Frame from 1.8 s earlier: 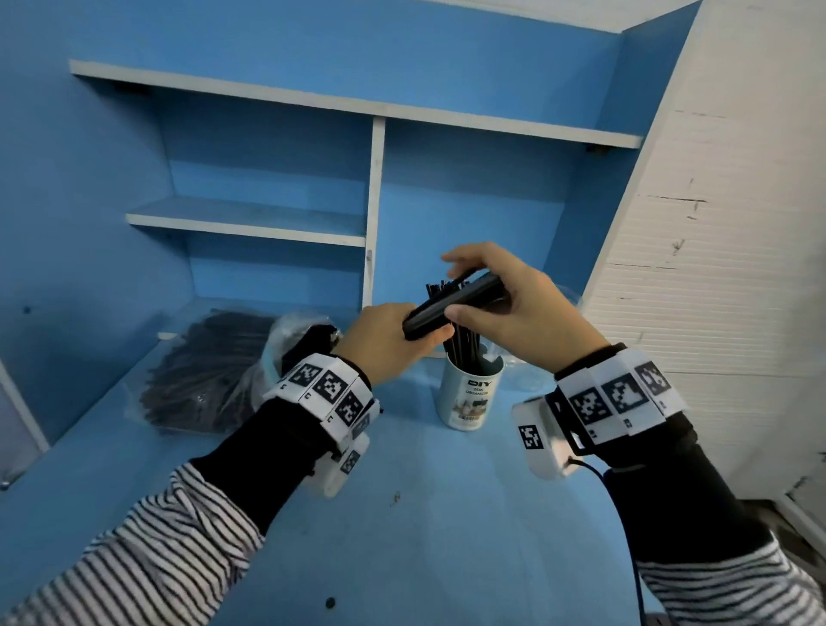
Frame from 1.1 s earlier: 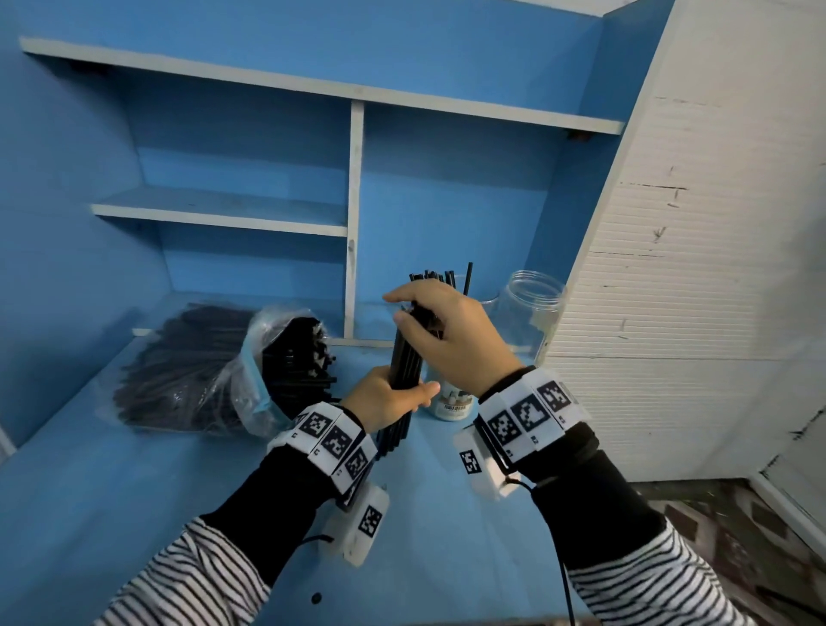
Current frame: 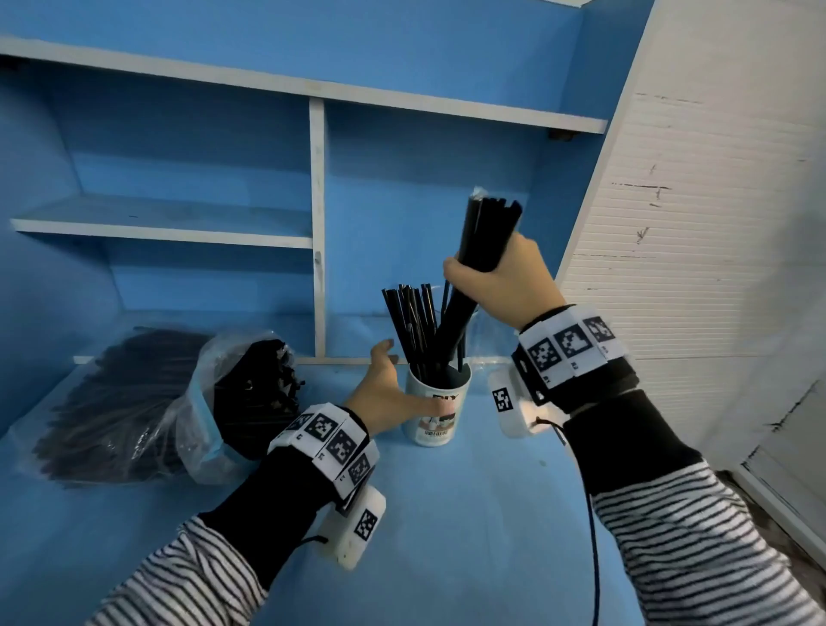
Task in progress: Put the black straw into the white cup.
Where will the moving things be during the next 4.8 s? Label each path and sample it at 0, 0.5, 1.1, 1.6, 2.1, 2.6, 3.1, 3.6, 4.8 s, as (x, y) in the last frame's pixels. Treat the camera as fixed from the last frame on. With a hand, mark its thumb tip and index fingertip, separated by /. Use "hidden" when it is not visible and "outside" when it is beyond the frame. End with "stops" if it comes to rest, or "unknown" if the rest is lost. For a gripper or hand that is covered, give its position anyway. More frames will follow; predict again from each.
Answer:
bundle of black straws: (470, 284) (437, 338) hidden hidden hidden hidden hidden hidden hidden
bundle of black straws: hidden hidden hidden hidden hidden hidden (249, 375) (265, 372) (303, 363)
left hand: (454, 401)/(395, 340) (443, 403)/(418, 361) (449, 404)/(418, 361) (431, 415)/(397, 363) (250, 363)/(248, 333) (201, 362)/(216, 339) (210, 349)/(219, 322) (213, 351)/(223, 323) (289, 360)/(281, 315)
right hand: (449, 263)/(480, 277) (416, 336)/(433, 329) (421, 337)/(449, 323) (431, 344)/(406, 340) (272, 428)/(282, 393) (224, 412)/(225, 361) (239, 387)/(235, 360) (270, 377)/(267, 349) (341, 351)/(326, 337)

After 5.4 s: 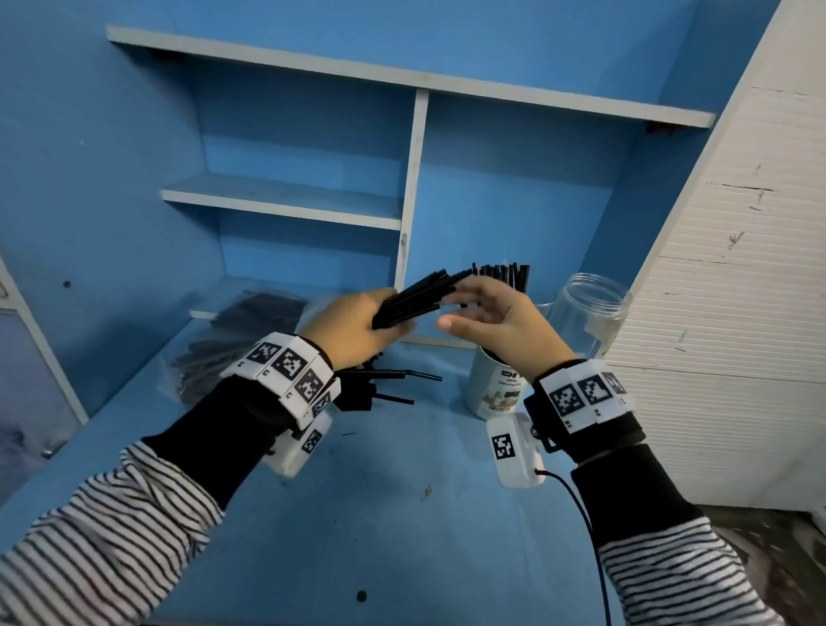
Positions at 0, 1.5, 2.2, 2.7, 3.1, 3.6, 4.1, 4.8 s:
bundle of black straws: (394, 310) (474, 375) (464, 367) (512, 335) (564, 264) (525, 310) (506, 316) hidden
left hand: (416, 319)/(405, 317) (506, 376)/(495, 382) (492, 385)/(480, 407) (544, 377)/(519, 383) (516, 384)/(477, 335) (517, 379)/(494, 328) (511, 375)/(486, 327) (512, 377)/(487, 333)
right hand: (439, 321)/(443, 285) (466, 296)/(455, 293) (456, 326)/(476, 265) (492, 314)/(507, 319) (552, 242)/(589, 254) (508, 299)/(528, 308) (500, 310)/(511, 311) (500, 240)/(491, 208)

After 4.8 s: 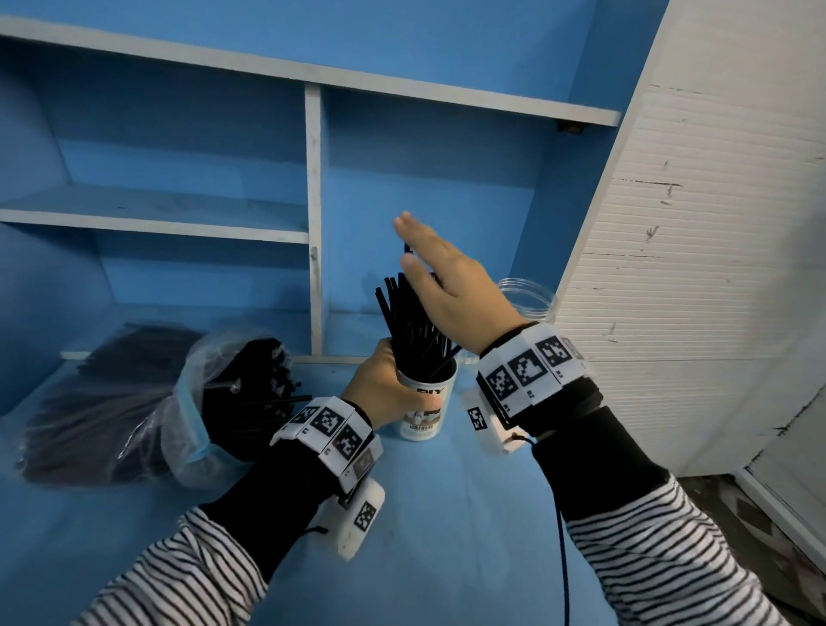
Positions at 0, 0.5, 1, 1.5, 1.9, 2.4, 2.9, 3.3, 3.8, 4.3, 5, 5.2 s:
bundle of black straws: hidden hidden hidden hidden hidden (232, 400) (234, 403) (243, 393) (288, 393) (311, 374) (280, 324) (309, 287)
left hand: (440, 399)/(414, 351) (445, 403)/(415, 353) (395, 392)/(374, 340) (223, 400)/(238, 371) (189, 372)/(207, 345) (185, 362)/(200, 330) (186, 365)/(202, 330) (189, 363)/(204, 331) (269, 376)/(265, 331) (318, 390)/(303, 392) (308, 332)/(304, 346) (333, 303)/(341, 308)
right hand: (408, 255)/(398, 218) (422, 278)/(413, 277) (401, 253)/(393, 233) (247, 426)/(238, 390) (218, 418)/(210, 397) (211, 413)/(202, 391) (235, 417)/(220, 381) (243, 404)/(229, 383) (317, 397)/(303, 375) (339, 385)/(340, 332) (345, 311)/(341, 304) (353, 247)/(343, 214)

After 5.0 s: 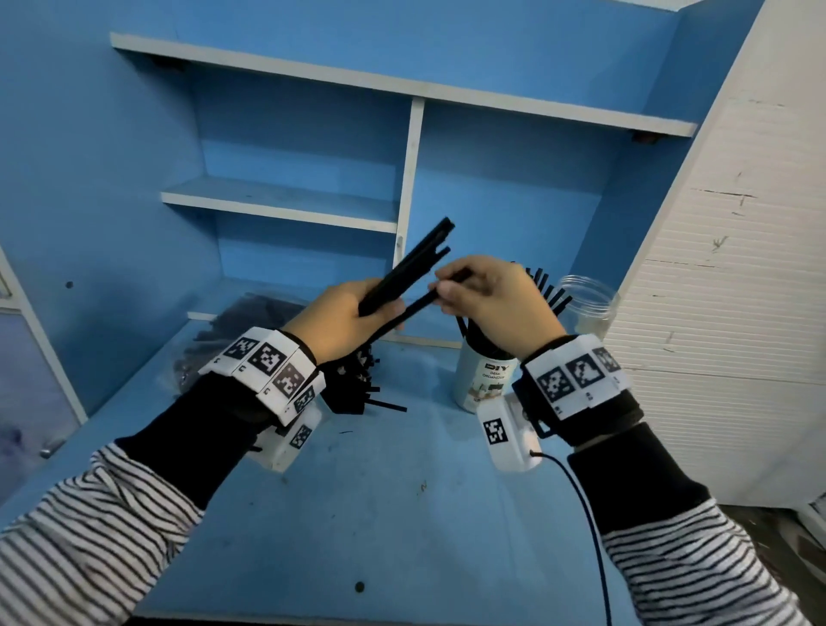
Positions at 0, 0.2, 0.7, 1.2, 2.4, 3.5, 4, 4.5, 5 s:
bundle of black straws: (387, 292) (415, 263) (450, 335) (437, 380) (555, 253) (524, 287) hidden hidden hidden
left hand: (407, 301)/(404, 312) (433, 277)/(436, 283) (484, 352)/(474, 353) (469, 402)/(458, 408) (505, 363)/(454, 310) (509, 372)/(487, 314) (514, 369)/(490, 314) (515, 369)/(486, 319) (481, 377)/(453, 317)
right hand: (441, 285)/(437, 279) (457, 231)/(449, 205) (442, 248)/(428, 219) (424, 311)/(416, 302) (542, 227)/(548, 238) (492, 273)/(509, 266) (496, 268)/(496, 274) (509, 269)/(502, 217) (495, 266)/(486, 244)

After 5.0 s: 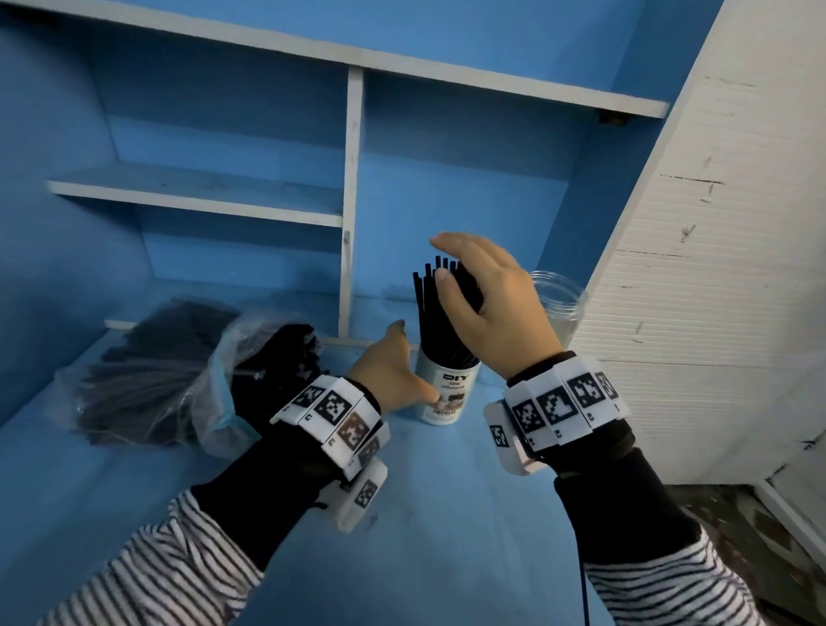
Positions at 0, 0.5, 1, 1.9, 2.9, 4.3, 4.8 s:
bundle of black straws: hidden hidden hidden (269, 404) (350, 361) (375, 389) (431, 367)
left hand: (438, 390)/(408, 322) (249, 346)/(259, 324) (225, 355)/(244, 324) (226, 351)/(238, 316) (360, 388)/(347, 364) (412, 398)/(389, 428) (476, 421)/(429, 434)
right hand: (445, 269)/(435, 243) (295, 379)/(282, 373) (260, 422)/(236, 381) (260, 426)/(239, 396) (384, 362)/(358, 341) (351, 339)/(355, 283) (394, 358)/(401, 366)

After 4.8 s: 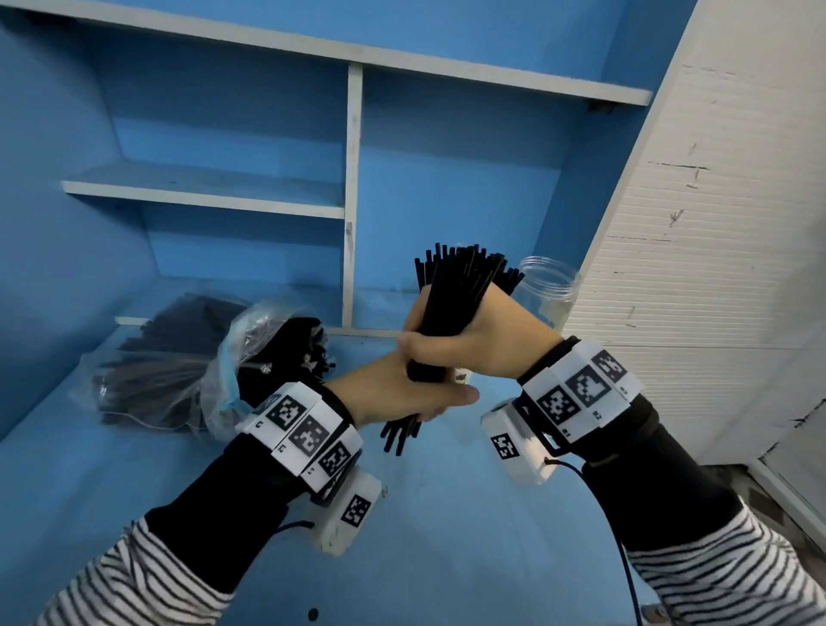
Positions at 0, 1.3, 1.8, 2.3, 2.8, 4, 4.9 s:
bundle of black straws: (436, 342) (480, 265) (477, 280) hidden hidden hidden hidden
left hand: (480, 392)/(437, 405) (474, 364)/(449, 311) (474, 365)/(450, 313) (476, 364)/(452, 315) (476, 364)/(448, 315) (299, 331)/(305, 302) (235, 333)/(242, 297)
right hand: (402, 334)/(409, 341) (440, 255)/(458, 265) (450, 252)/(462, 216) (471, 227)/(489, 163) (463, 227)/(445, 227) (347, 333)/(336, 324) (263, 387)/(242, 352)

